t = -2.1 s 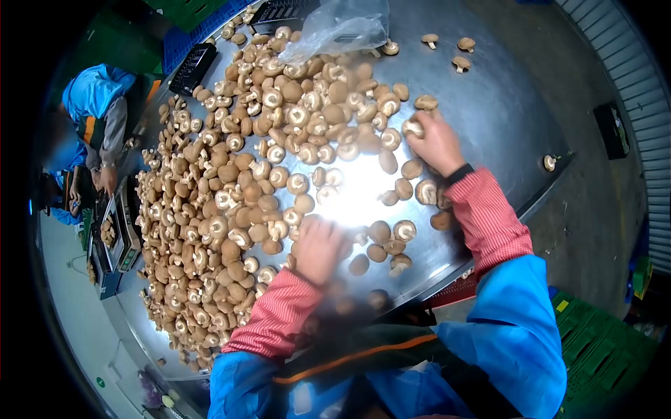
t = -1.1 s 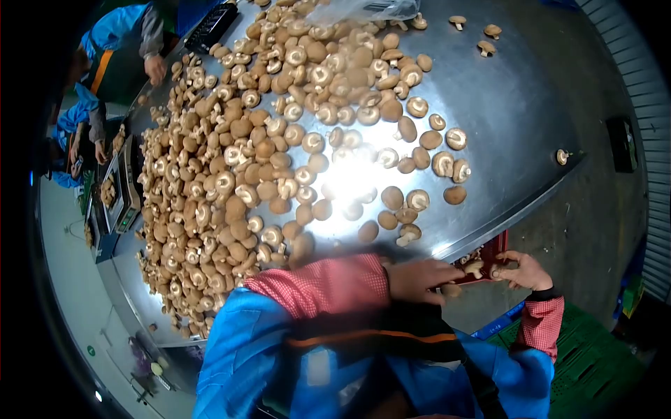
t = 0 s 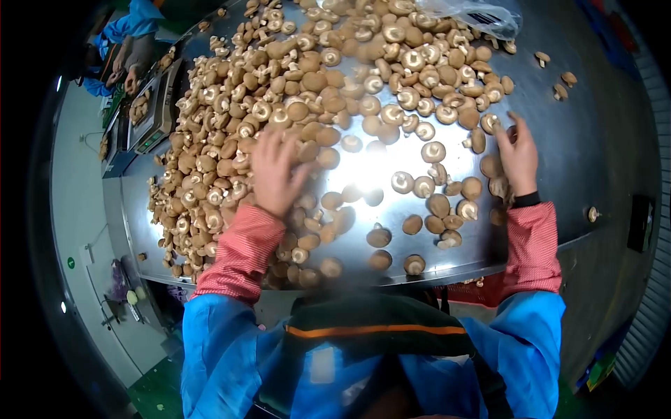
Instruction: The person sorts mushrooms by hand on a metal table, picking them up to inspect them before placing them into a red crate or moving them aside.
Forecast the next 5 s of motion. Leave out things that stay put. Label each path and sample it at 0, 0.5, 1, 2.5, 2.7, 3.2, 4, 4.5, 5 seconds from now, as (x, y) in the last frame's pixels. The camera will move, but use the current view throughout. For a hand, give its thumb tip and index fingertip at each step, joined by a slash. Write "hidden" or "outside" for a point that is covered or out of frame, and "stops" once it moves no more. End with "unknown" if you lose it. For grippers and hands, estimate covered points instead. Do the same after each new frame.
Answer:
clear plastic bag of black trays: (477, 17) (477, 17) (477, 17) (249, 233) (183, 261) (125, 241) (132, 225) stops
left hand: (308, 164)/(298, 131) (341, 130)/(337, 96) (274, 129)/(262, 106) (233, 241)/(219, 203) (151, 247)/(147, 236) (128, 237)/(125, 237) (320, 91)/(315, 66) (392, 47)/(378, 15) (374, 166)/(376, 114)
right hand: (497, 127)/(508, 115) (431, 73)/(455, 52) (365, 159)/(356, 123) (208, 237)/(205, 226) (150, 252)/(156, 247) (220, 228)/(225, 224) (415, 76)/(431, 59) (391, 26)/(406, 10) (398, 157)/(385, 117)

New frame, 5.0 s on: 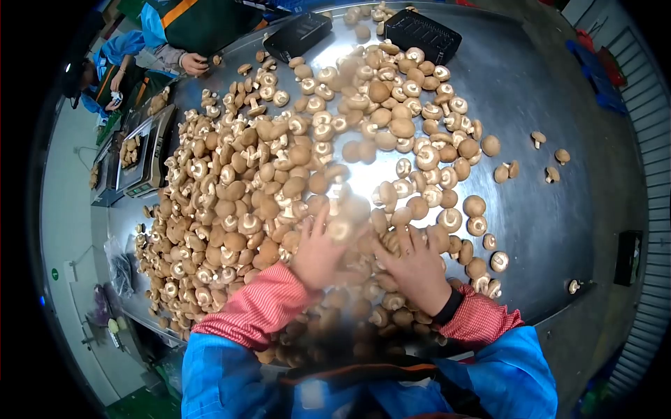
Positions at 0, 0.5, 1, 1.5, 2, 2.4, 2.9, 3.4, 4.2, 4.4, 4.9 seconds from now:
brown mushroom: hidden hidden hidden hidden hidden hidden (293, 149) (401, 110) hidden hidden hidden
large brown mushroom: hidden hidden hidden hidden hidden hidden hidden hidden (348, 234) (365, 228) hidden
left hand: (361, 276)/(366, 226) (311, 307)/(301, 280) (306, 283)/(299, 255) (300, 250)/(320, 256) (314, 292)/(324, 295) (321, 301)/(328, 304) (249, 174)/(240, 165) (263, 224)/(260, 208) (331, 314)/(337, 308) (324, 313)/(328, 307) (331, 310)/(335, 301)
right hand: (385, 271)/(375, 237) (348, 103)/(351, 95) (317, 121)/(324, 108) (281, 122)/(291, 97) (295, 240)/(273, 226) (297, 187)/(289, 169) (288, 150)/(290, 146) (397, 107)/(410, 75) (356, 248)/(344, 232) (374, 231)/(353, 216) (421, 151)/(426, 139)

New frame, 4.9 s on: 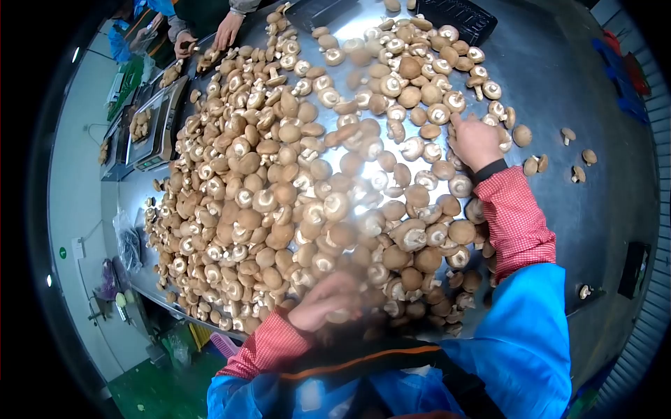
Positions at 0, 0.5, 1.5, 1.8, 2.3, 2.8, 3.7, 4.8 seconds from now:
left hand: (347, 297)/(352, 288) (352, 303)/(359, 292) (433, 380)/(448, 360) (447, 395)/(453, 374) (260, 266)/(255, 254) (261, 257)/(251, 245) (286, 307)/(277, 296) (329, 295)/(330, 286)
right hand: (452, 134)/(458, 122) (367, 156)/(355, 146) (464, 371)/(463, 341) (473, 370)/(480, 358) (401, 356)/(402, 346) (342, 300)/(345, 288) (345, 268)/(345, 263) (379, 370)/(385, 355)

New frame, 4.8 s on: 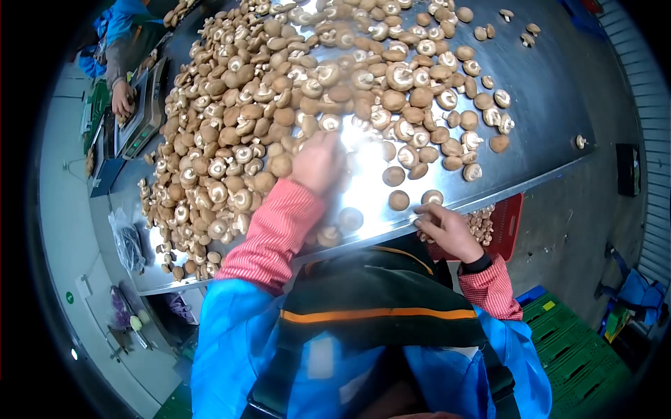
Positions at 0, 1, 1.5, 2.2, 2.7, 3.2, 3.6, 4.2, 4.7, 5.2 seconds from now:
brown mushroom: (499, 144) (499, 144) (499, 144) (499, 144) (483, 149) hidden hidden hidden hidden hidden
mushroom with white underside: (505, 125) (505, 125) (505, 125) (505, 125) (505, 125) (492, 118) (505, 119) hidden hidden hidden
brown mushroom: hidden hidden hidden hidden (476, 114) (476, 114) (476, 114) (487, 132) hidden hidden
left hand: (341, 152)/(340, 140) (353, 181)/(345, 147) (375, 216)/(368, 175) (382, 156)/(391, 125) (310, 154)/(305, 138) (425, 145)/(421, 137) (423, 153)/(415, 145) (461, 181)/(461, 153) (462, 141)/(477, 100) (315, 122)/(317, 105)
right hand: (418, 223)/(418, 211) (420, 195)/(427, 189) (406, 187)/(389, 181) (501, 187)/(511, 183) (480, 152)/(485, 140) (493, 120)/(497, 109) (485, 120)/(491, 97) (487, 138)/(493, 125) (508, 185)/(514, 175) (447, 138)/(447, 129)

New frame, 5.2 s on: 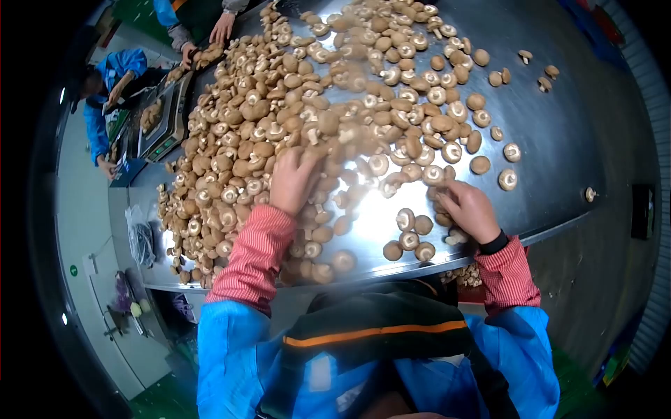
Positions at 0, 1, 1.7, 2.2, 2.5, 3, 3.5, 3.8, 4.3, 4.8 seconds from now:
brown mushroom: hidden (276, 234) (296, 253) (333, 238) hidden hidden hidden hidden hidden hidden
mushroom with white stem: hidden hidden hidden hidden hidden hidden hidden hidden (338, 109) (363, 118)
left hand: (317, 171)/(319, 155) (281, 242)/(271, 224) (280, 239)/(295, 232) (331, 257)/(327, 223) (430, 308)/(456, 272) (398, 202)/(409, 182) (377, 223)/(375, 203) (342, 227)/(341, 206) (319, 222)/(322, 206) (326, 195)/(332, 199)
right hand: (441, 197)/(443, 187) (395, 164)/(388, 155) (317, 185)/(316, 169) (361, 217)/(344, 215) (463, 262)/(440, 254) (465, 253)/(475, 245) (409, 159)/(404, 133) (370, 193)/(360, 170) (335, 113)/(334, 110) (330, 114)/(334, 112)

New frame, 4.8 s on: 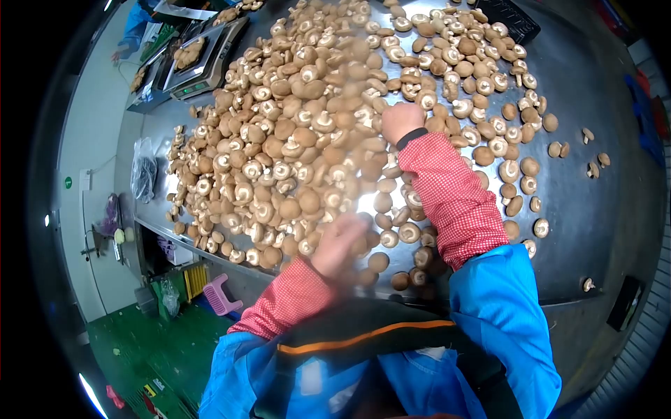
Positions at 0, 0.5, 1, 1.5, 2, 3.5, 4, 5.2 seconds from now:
mushroom with white stem: (428, 154) (450, 176) hidden hidden hidden hidden hidden hidden
mushroom with white underside: (528, 248) (528, 248) (528, 248) (528, 248) (528, 248) (528, 248) (528, 248) (541, 220)
left hand: (362, 219)/(367, 224) (405, 218)/(413, 195) (348, 207)/(341, 192) (306, 223)/(311, 214) (293, 231)/(304, 219) (427, 270)/(448, 240) (369, 224)/(380, 191) (454, 185)/(458, 180)
right hand: (388, 124)/(392, 123) (465, 174)/(446, 167) (442, 222)/(439, 205) (413, 166)/(411, 161) (414, 169)/(414, 164) (480, 230)/(488, 226) (483, 319)/(479, 318) (539, 216)/(551, 210)

